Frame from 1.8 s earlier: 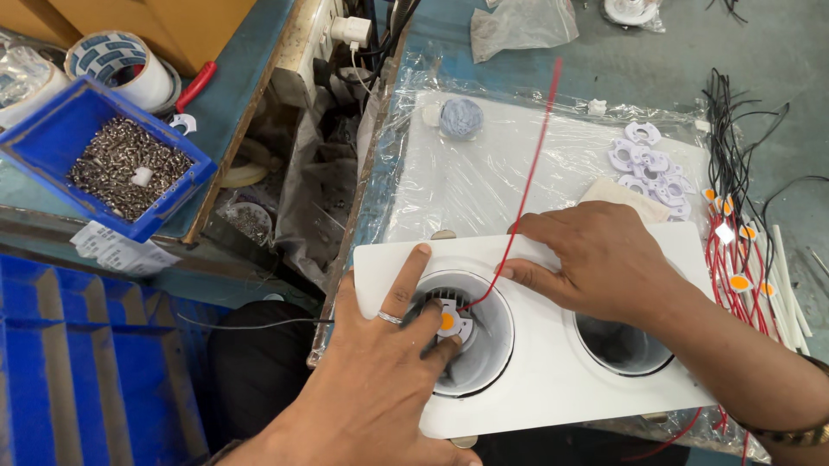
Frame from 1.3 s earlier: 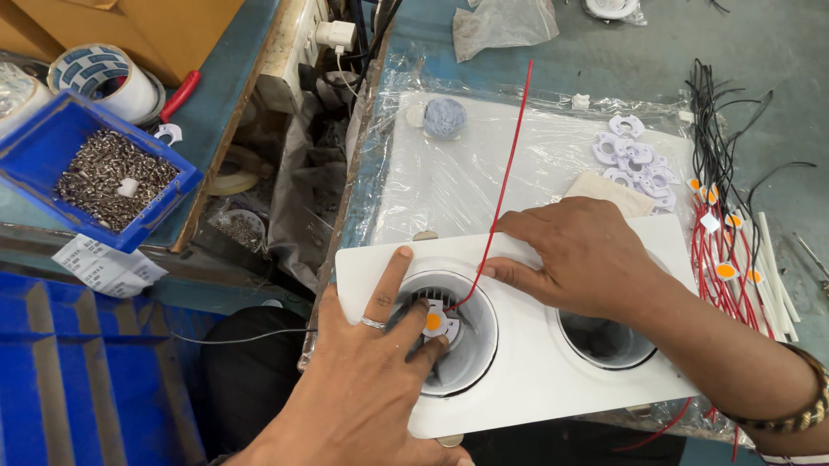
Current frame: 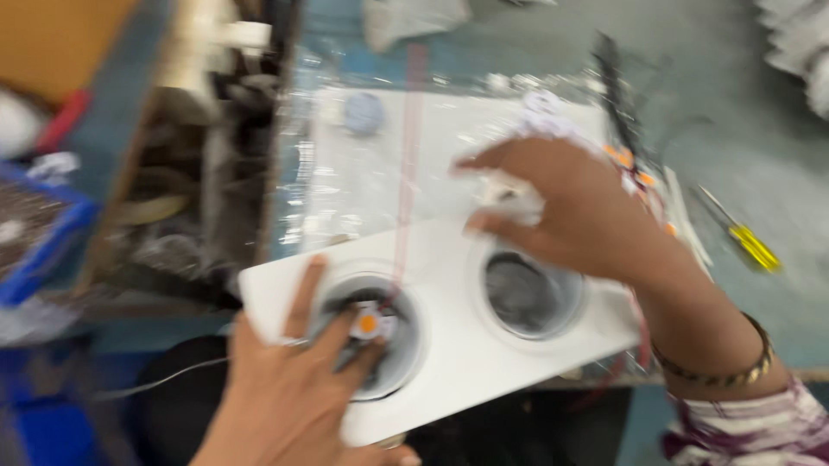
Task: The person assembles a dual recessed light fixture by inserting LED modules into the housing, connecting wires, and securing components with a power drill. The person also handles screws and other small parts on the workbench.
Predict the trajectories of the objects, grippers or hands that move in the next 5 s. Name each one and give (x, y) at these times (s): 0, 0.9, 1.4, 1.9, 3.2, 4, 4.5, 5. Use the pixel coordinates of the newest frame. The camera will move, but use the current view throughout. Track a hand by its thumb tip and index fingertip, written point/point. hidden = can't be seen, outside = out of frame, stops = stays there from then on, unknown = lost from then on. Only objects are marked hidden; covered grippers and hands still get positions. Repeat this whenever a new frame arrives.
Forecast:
white dual recessed light housing: (447, 317) (353, 323) (368, 325) (359, 318) (457, 308) (459, 306) (485, 289) (488, 294)
wired LED module in white holder: (369, 322) (300, 342) (312, 342) (308, 336) hidden hidden (417, 311) (413, 312)
green electric screwdriver drill: hidden hidden hidden hidden outside outside outside (604, 61)
left hand: (403, 452)/(365, 351) (289, 350)/(307, 339) (301, 352)/(316, 339) (300, 351)/(313, 337) (439, 447)/(374, 370) (442, 448)/(371, 379) (417, 335)/(410, 331) (411, 355)/(392, 343)
right hand: (488, 222)/(484, 173) (719, 214)/(728, 212) (692, 224)/(690, 218) (611, 210)/(614, 204) (435, 312)/(436, 323) (442, 281)/(420, 285) outside unknown

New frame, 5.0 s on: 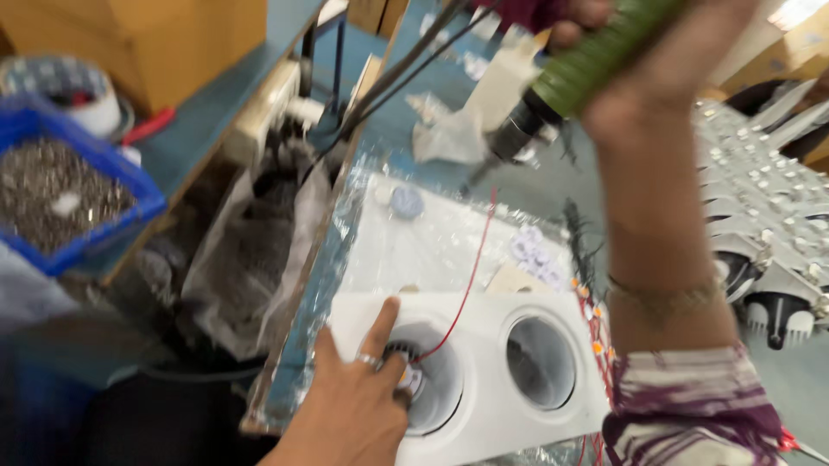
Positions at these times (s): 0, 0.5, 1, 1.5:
green electric screwdriver drill: (620, 225) (607, 345) (605, 339) (611, 364)
left hand: (400, 422)/(379, 409) outside/(368, 441) outside/(369, 442) outside/(374, 438)

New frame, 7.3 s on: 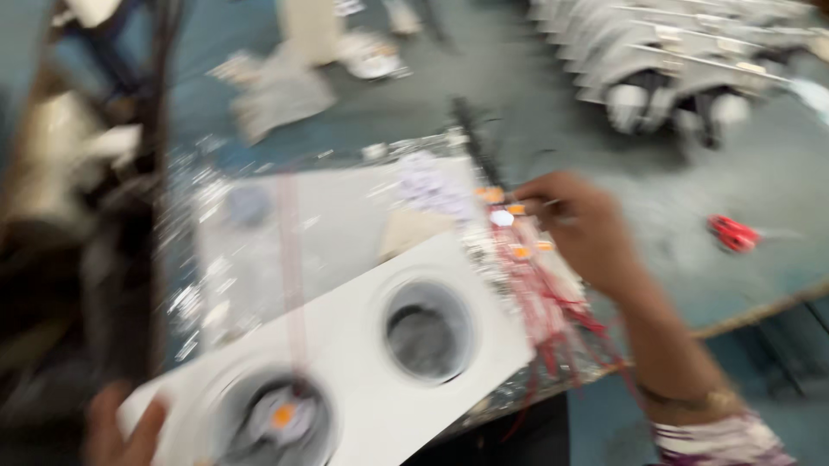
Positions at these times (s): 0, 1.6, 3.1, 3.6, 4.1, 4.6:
white dual recessed light housing: (347, 369) (336, 398) outside outside (339, 423) (295, 417)
wired LED module in white holder: (282, 416) (318, 391) (300, 410) (300, 413) (316, 399) (210, 430)
green electric screwdriver drill: hidden outside (425, 266) (423, 292) hidden hidden
left hand: (193, 430)/(147, 376) (291, 423)/(287, 377) (284, 435)/(281, 386) (284, 439)/(282, 386) (289, 444)/(264, 396) (108, 442)/(22, 381)
right hand: (523, 211)/(513, 200) outside (409, 327)/(270, 325) (359, 376)/(254, 342) (490, 241)/(477, 206) (412, 340)/(398, 294)

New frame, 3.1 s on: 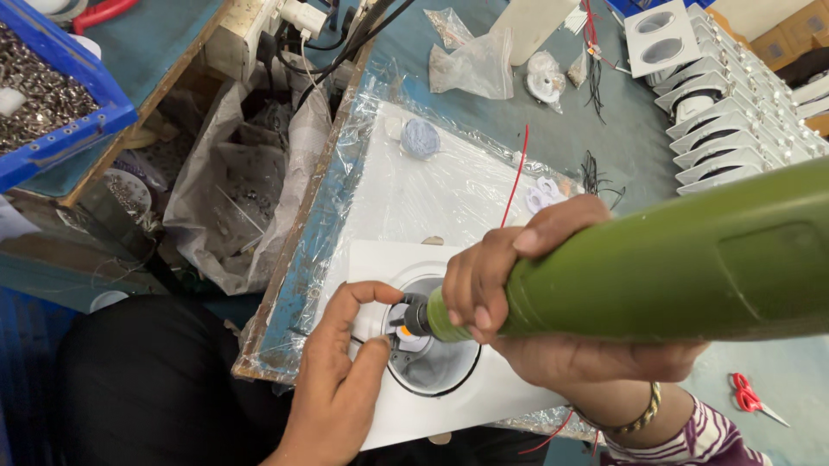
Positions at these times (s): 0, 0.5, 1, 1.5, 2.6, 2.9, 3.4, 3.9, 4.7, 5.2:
white dual recessed light housing: (473, 343) (473, 348) (513, 363) (484, 339) (471, 358) stops
wired LED module in white holder: (408, 331) (407, 334) (411, 337) (361, 308) hidden hidden hidden hidden hidden hidden
green electric screwdriver drill: (622, 278) (624, 297) hidden hidden (708, 176) stops
LED chip with red and black wires: hidden hidden hidden hidden hidden (572, 283) (562, 222) (517, 240) (532, 218) (541, 219)
white round plastic LED holder: hidden hidden hidden hidden hidden hidden hidden (539, 189) (532, 213) (547, 216)
left hand: (384, 343)/(400, 303) (383, 347)/(402, 303) (362, 354)/(361, 302) (257, 263)/(240, 172) (533, 275)/(567, 260) (580, 277)/(590, 222) (563, 233)/(562, 209) (521, 243)/(503, 236) (527, 215)/(507, 209) (537, 219)/(520, 216)
right hand: (724, 318)/(537, 254) (719, 332)/(527, 259) (595, 287)/(586, 253) (503, 329)/(491, 285) (641, 283)/(647, 286) (557, 283)/(568, 282) (557, 236)/(572, 222) (520, 175)/(539, 170) (554, 198)/(536, 198) (552, 223)/(546, 203)

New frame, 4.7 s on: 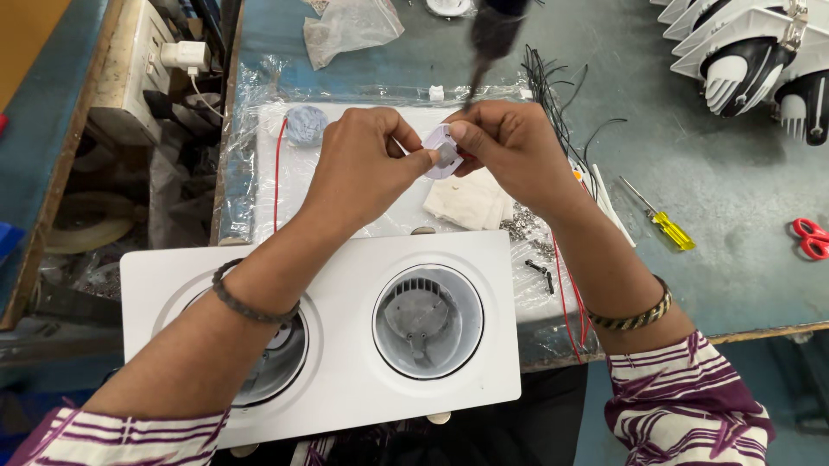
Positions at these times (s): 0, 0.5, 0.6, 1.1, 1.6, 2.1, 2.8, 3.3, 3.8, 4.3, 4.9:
LED chip with red and black wires: (444, 155) (453, 153) (451, 153) (455, 218) hidden hidden hidden hidden hidden hidden (439, 198)
white round plastic LED holder: (442, 150) (457, 147) (457, 147) (461, 210) hidden hidden hidden hidden hidden hidden (443, 195)
small flat paste applicator: hidden hidden hidden hidden hidden hidden (345, 111) (344, 120) (360, 122) (343, 100) (405, 150)
left hand: (433, 156)/(415, 158) (444, 156)/(434, 159) (446, 157)/(434, 160) (448, 224)/(426, 221) (447, 248)/(444, 248) (470, 225)/(477, 217) (475, 222)/(480, 216) (482, 230)/(487, 218) (482, 229)/(490, 217) (466, 223)/(471, 218) (434, 195)/(426, 215)
right hand: (457, 124)/(444, 132) (462, 153)/(454, 133) (462, 153)/(454, 133) (465, 223)/(462, 212) (388, 127)/(381, 120) (337, 96)/(334, 91) (340, 104)/(348, 102) (340, 107)/(341, 113) (368, 115)/(362, 115) (346, 97)/(344, 96) (501, 117)/(493, 104)

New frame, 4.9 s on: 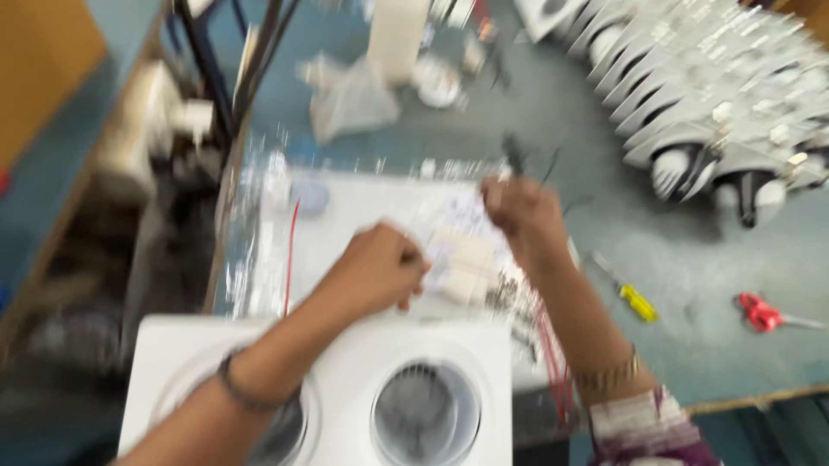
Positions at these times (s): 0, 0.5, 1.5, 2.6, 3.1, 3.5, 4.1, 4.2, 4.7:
white dual recessed light housing: (330, 408) (330, 408) (330, 408) (330, 408) (330, 408) (330, 408) (330, 408) (326, 410) (331, 389)
LED chip with red and black wires: (430, 268) (431, 269) (431, 275) (433, 277) (434, 274) (441, 275) (444, 266) (441, 254) (405, 349)
white round plastic LED holder: (434, 265) (430, 270) (430, 278) (433, 278) (435, 275) (443, 272) (446, 262) (443, 251) (408, 347)
small flat paste applicator: (399, 221) (452, 266) (460, 268) (461, 280) (458, 247) (323, 182) hidden hidden hidden
left hand: (426, 265)/(418, 283) (416, 268)/(416, 284) (417, 275)/(414, 293) (422, 274)/(417, 293) (422, 274)/(417, 279) (414, 287)/(416, 285) (420, 276)/(420, 270) (425, 258)/(423, 255) (387, 351)/(388, 348)
right hand: (487, 198)/(480, 185) (476, 275)/(470, 263) (489, 277)/(464, 265) (488, 283)/(488, 275) (480, 252)/(470, 246) (329, 173)/(326, 169) (501, 280)/(494, 252) (495, 386)/(492, 356) (473, 390)/(484, 371)

